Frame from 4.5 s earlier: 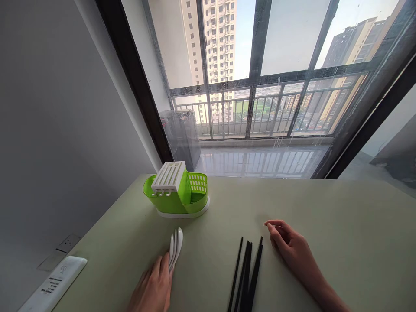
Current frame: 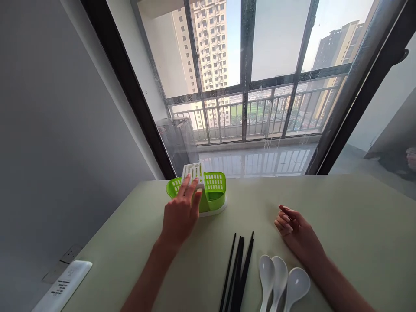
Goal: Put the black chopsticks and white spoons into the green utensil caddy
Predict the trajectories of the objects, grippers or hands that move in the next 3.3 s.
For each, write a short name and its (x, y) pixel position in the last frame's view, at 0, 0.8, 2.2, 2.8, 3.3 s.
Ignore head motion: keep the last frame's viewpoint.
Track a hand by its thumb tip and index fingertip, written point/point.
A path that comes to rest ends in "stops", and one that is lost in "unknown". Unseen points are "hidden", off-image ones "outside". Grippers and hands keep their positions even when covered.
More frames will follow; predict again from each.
green utensil caddy: (199, 192) (263, 199) (262, 201) (264, 203) (266, 206)
left hand: (200, 191)/(199, 179) (281, 213)/(271, 189) (226, 271)/(221, 266) (225, 276)/(221, 269) (225, 282)/(221, 273)
right hand: (284, 208)/(282, 209) (294, 203)/(303, 209) (293, 207)/(304, 211) (296, 209)/(301, 212) (298, 210)/(302, 211)

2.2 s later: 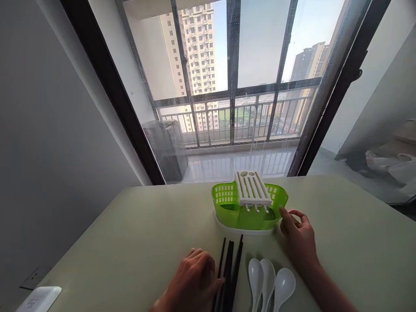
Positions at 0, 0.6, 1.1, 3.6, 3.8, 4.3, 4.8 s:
green utensil caddy: (250, 205) (252, 206) (254, 208) (231, 201) stops
pair of black chopsticks: hidden hidden hidden (205, 259) (206, 261) (208, 268) (210, 266)
left hand: (217, 280)/(212, 276) (216, 286)/(212, 279) (216, 293)/(211, 284) unknown
right hand: (279, 209)/(289, 213) (282, 210)/(286, 213) (284, 211)/(287, 213) (205, 253)/(206, 262) (204, 255)/(208, 267) (206, 257)/(212, 272) (207, 257)/(212, 276)

